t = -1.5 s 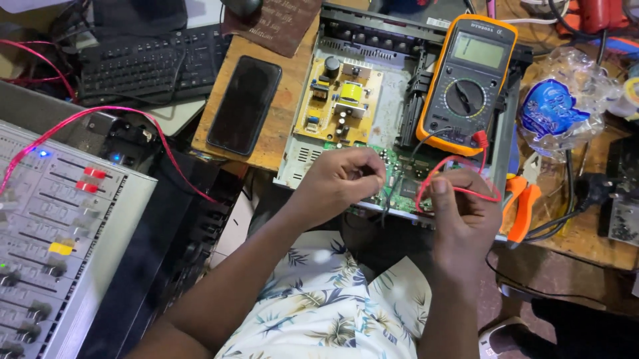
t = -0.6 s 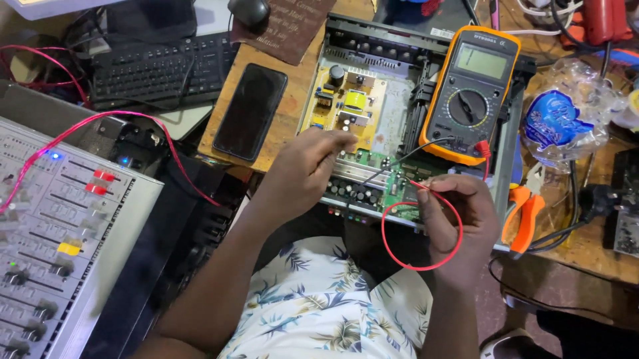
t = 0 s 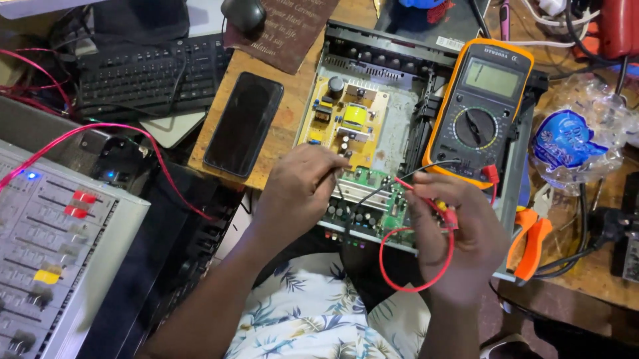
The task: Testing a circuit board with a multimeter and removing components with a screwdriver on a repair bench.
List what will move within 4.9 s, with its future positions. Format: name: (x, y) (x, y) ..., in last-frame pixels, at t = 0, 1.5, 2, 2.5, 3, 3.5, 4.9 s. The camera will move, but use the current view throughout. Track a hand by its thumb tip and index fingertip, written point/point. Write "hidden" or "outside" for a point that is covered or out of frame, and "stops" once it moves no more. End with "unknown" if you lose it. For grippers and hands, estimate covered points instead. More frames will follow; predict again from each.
red multimeter test lead: (409, 289) (381, 216) (378, 217) (373, 239) stops
black multimeter test lead: (359, 202) (343, 199) (352, 205) (401, 210) stops
large blue and yellow screwdriver: hidden hidden hidden hidden hidden outside (357, 82)
small red and yellow screwdriver: (445, 212) (467, 222) stops
left hand: (338, 171)/(348, 164) (328, 168)/(340, 165) (350, 184)/(369, 177) (341, 186)/(356, 189) (354, 189)/(365, 186) (351, 188)/(360, 177) (336, 152)/(354, 152)
right hand: (415, 190)/(418, 195) (393, 173)/(381, 164) (390, 176)/(375, 155) (456, 214)/(427, 183) (509, 208)/(530, 168) outside (602, 87)/(601, 108)

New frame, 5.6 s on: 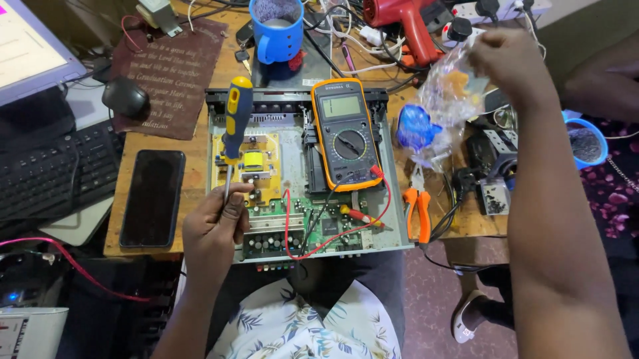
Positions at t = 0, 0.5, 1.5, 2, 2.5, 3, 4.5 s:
large blue and yellow screwdriver: (235, 140) (234, 138) (275, 151) (275, 152) (276, 154) (281, 153) (208, 122)
clear plastic bag with blue print: (439, 110) (437, 87) (423, 92) (436, 100) (444, 84) (428, 98) (421, 93)
left hand: (240, 198)/(253, 190) (238, 197)/(252, 190) (251, 206)/(261, 199) (254, 207)/(264, 200) (254, 206)/(265, 200) (257, 206)/(265, 204) (215, 196)/(229, 190)
right hand: (478, 52)/(475, 69) (483, 56)/(475, 56) (459, 62)/(440, 42) (455, 74)/(479, 60) (479, 38)/(473, 31) (453, 71)/(453, 47) (438, 101)/(437, 76)

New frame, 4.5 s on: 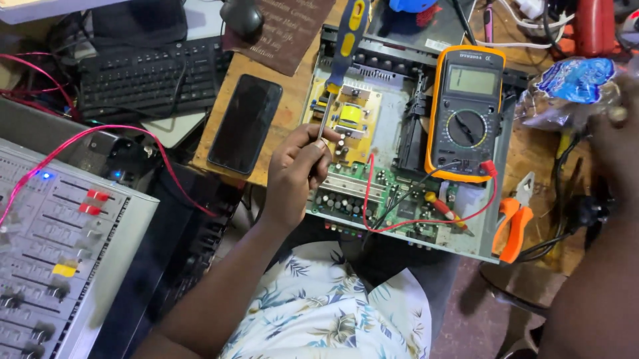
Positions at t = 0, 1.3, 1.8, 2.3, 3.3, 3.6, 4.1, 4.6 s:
large blue and yellow screwdriver: (340, 62) (362, 93) (405, 109) (405, 107) (411, 100) (412, 112) (412, 93) (413, 93)
clear plastic bag with blue print: (571, 93) (586, 98) stops
left hand: (321, 144)/(336, 142) (351, 148)/(358, 148) (381, 145)/(390, 140) (378, 149)/(391, 139) (390, 138)/(388, 146) (388, 142)/(374, 151) (388, 142)/(380, 148) (359, 153)/(361, 155)
right hand: (594, 108)/(608, 76) (378, 148)/(419, 65) (398, 114)/(436, 63) (397, 117)/(438, 69) (405, 69)/(437, 56) (452, 90)/(430, 81) (422, 96)/(407, 75) (384, 128)/(379, 121)

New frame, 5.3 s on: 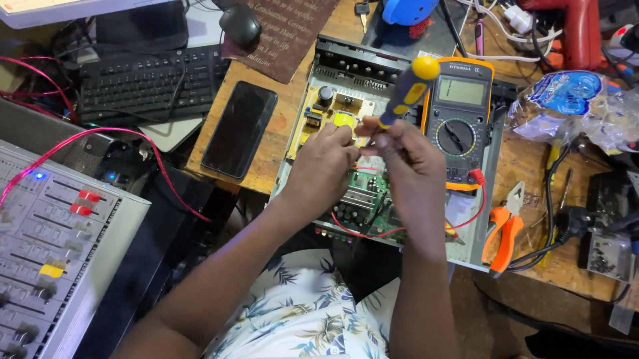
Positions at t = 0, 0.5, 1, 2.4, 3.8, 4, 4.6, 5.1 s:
large blue and yellow screwdriver: (399, 103) (415, 112) (442, 104) (445, 71) (418, 22) (418, 9) (413, 31) (404, 30)
left hand: (350, 159)/(350, 164) (354, 158)/(352, 164) (354, 156)/(349, 161) (373, 98)/(389, 95) (373, 91)/(385, 93) (375, 92)/(378, 99) (384, 92)/(376, 101) (382, 91)/(369, 104)
right hand: (369, 138)/(368, 125) (379, 138)/(377, 126) (402, 129)/(397, 116) (408, 74)/(404, 74) (382, 49)/(386, 61) (391, 32)/(415, 11) outside/(426, 4) outside

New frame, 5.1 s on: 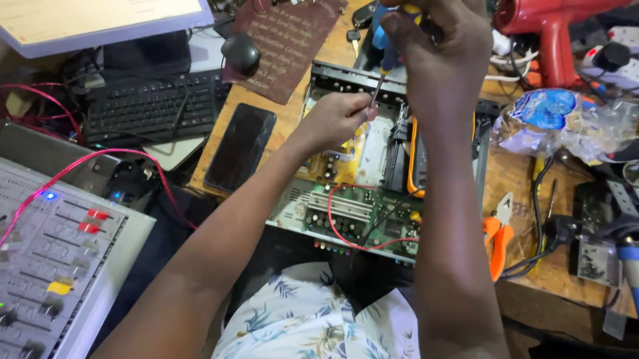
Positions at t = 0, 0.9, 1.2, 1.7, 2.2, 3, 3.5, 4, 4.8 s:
large blue and yellow screwdriver: (389, 55) (394, 54) (380, 45) (382, 40) (393, 42) (412, 31) (450, 27) (322, 22) (316, 26)
left hand: (372, 108)/(361, 121) (367, 107)/(363, 117) (352, 121)/(366, 108) (355, 121)/(357, 121) (358, 120)/(355, 120) (357, 115)/(358, 120) (368, 95)/(374, 95) (301, 92)/(315, 84) (308, 88)/(312, 75)
right hand: (388, 7)/(388, 3) (362, 72)/(368, 75) (370, 79)/(368, 65) (365, 78)/(365, 68) (372, 79)/(378, 75) (394, 64)/(383, 58) (423, 51)/(414, 48) (310, 57)/(311, 53) (305, 65)/(314, 61)

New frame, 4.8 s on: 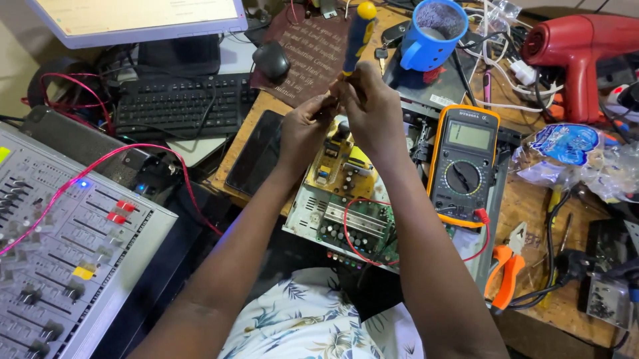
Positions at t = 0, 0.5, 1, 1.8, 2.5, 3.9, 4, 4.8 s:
large blue and yellow screwdriver: (353, 52) (344, 38) (343, 51) (344, 48) (345, 53) (494, 22) (495, 22) (303, 110)
left hand: (339, 108)/(343, 95) (342, 108)/(345, 106) (343, 104)/(350, 94) (328, 129)/(331, 126) (331, 120)/(328, 127) (371, 114)/(368, 117) (380, 119)/(385, 129) (303, 172)/(309, 161)
right hand: (339, 87)/(349, 85) (318, 32)/(337, 16) (314, 39)/(318, 25) (330, 83)/(338, 82) (330, 88)/(335, 86) (471, 31)/(461, 29) (474, 31)/(465, 31) (297, 147)/(291, 112)

